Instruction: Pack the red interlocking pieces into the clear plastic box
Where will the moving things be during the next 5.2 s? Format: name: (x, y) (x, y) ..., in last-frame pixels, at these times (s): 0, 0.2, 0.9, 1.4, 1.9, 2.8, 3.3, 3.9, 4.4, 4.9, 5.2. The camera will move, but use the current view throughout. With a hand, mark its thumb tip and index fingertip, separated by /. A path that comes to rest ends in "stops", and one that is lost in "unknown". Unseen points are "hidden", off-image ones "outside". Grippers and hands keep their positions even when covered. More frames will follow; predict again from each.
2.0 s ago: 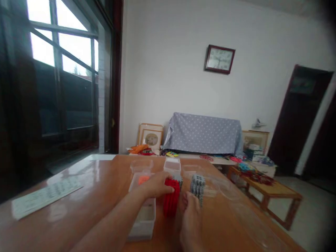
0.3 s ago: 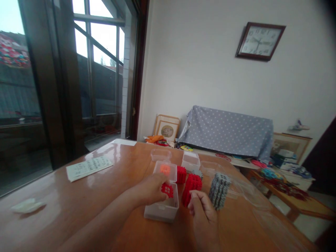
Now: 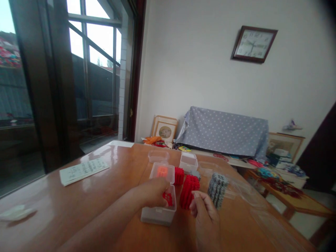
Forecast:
red interlocking piece: (167, 198) (167, 200) (170, 203) (168, 218) (168, 217) (165, 213) stops
left hand: (165, 206)/(164, 203) (166, 208)/(171, 207) (169, 212)/(162, 217) (163, 221)/(164, 230) (164, 224)/(168, 218) (162, 208)/(162, 217) (164, 202)/(164, 207) (144, 176)/(144, 177) (147, 178)/(149, 182) stops
right hand: (196, 194)/(192, 199) (195, 194)/(190, 200) (194, 195)/(190, 200) (192, 196)/(188, 202) (189, 196)/(187, 204) (188, 196)/(186, 203) (201, 194)/(198, 202) (199, 192)/(198, 191) (193, 181)/(199, 169) (189, 182)/(194, 170) (189, 181)/(198, 168)

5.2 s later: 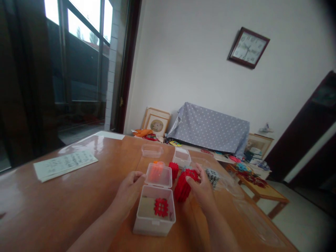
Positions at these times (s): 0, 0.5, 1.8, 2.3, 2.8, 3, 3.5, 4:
red interlocking piece: (192, 176) (196, 179) (163, 205) (163, 206) (163, 208) (165, 208) (164, 204) (161, 204)
left hand: (147, 175)/(146, 178) (148, 176)/(148, 175) (160, 197)/(160, 203) (158, 199)/(160, 203) (160, 218)/(160, 211) (165, 220)/(163, 209) (165, 214)/(163, 206) (159, 198)/(157, 207)
right hand: (188, 177)/(195, 164) (191, 183)/(200, 169) (181, 192)/(187, 178) (183, 191)/(187, 178) (185, 190)/(183, 182) (185, 190)/(183, 183) (185, 190)/(183, 184) (184, 193)/(177, 193)

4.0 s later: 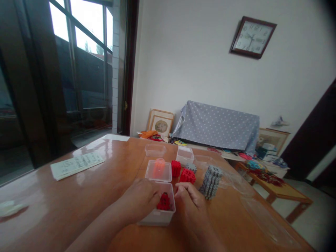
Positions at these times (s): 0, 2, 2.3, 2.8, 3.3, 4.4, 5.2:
red interlocking piece: (188, 175) (188, 175) (188, 175) (189, 174) (181, 177) (149, 199) (144, 202)
left hand: (158, 193)/(155, 202) (152, 178)/(154, 183) (151, 174)/(153, 177) (152, 175)/(152, 176) (147, 170)/(144, 168) (147, 182)/(150, 178) (146, 181)/(149, 177)
right hand: (182, 188)/(175, 189) (202, 178)/(203, 174) (192, 178)/(197, 166) (189, 178)/(192, 168) (180, 183)/(183, 167) (149, 207)/(142, 205) (146, 198)/(144, 209)

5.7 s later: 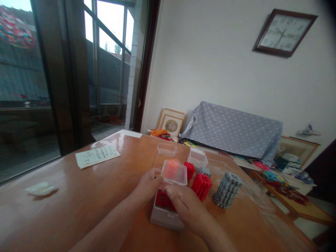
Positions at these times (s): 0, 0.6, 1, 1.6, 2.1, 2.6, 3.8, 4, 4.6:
red interlocking piece: (204, 179) (204, 179) (204, 179) (204, 179) (205, 180) (201, 176) (171, 187) (169, 193) (166, 197)
left hand: (162, 180)/(164, 176) (163, 179)/(163, 172) (163, 178)/(163, 172) (162, 170)/(158, 166) (162, 172)/(160, 167) (167, 170)/(166, 166) (167, 174)/(166, 177) (159, 171)/(160, 175) (161, 175)/(161, 177)
right hand: (170, 189)/(163, 197) (178, 202)/(173, 189) (197, 191)/(191, 186) (201, 179)/(215, 172) (202, 179)/(212, 172) (199, 181)/(212, 169) (174, 199)/(175, 183) (171, 204)/(174, 195) (167, 207)/(171, 198)

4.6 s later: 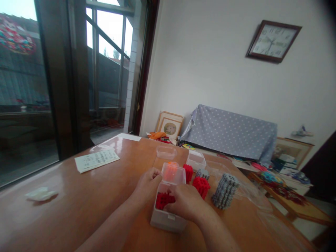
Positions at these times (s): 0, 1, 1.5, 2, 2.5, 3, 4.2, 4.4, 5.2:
red interlocking piece: (202, 183) (202, 183) (202, 183) (202, 183) (202, 183) (203, 181) (182, 187) (180, 188) (181, 196)
left hand: (160, 177)/(161, 179) (160, 177)/(161, 180) (160, 177)/(161, 180) (161, 176)/(160, 180) (163, 175)/(162, 180) (163, 175)/(162, 180) (178, 184)/(178, 181) (179, 184)/(178, 181) (178, 205)/(179, 196)
right hand: (167, 209)/(171, 201) (167, 210)/(171, 202) (167, 208)/(171, 201) (181, 187)/(180, 191) (204, 184)/(210, 176) (202, 184)/(207, 174) (182, 199)/(190, 173) (191, 191)/(192, 175) (197, 184)/(193, 180)

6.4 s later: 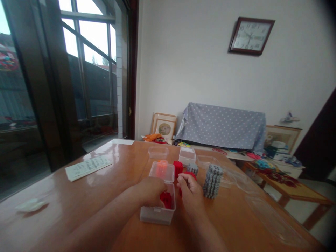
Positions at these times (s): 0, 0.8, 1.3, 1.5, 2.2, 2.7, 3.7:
red interlocking piece: (164, 197) (160, 200) (157, 198) stops
left hand: (163, 208)/(163, 199) (162, 191)/(161, 193) (153, 190)/(154, 196) (155, 193)/(153, 199) (151, 197)/(158, 197) (153, 198)/(153, 201) (164, 218)/(162, 204)
right hand: (181, 177)/(178, 177) (171, 192)/(166, 193) (163, 199)/(159, 205) (162, 199)/(159, 204) (157, 198)/(154, 195) (159, 199)/(157, 201) (148, 211)/(153, 194)

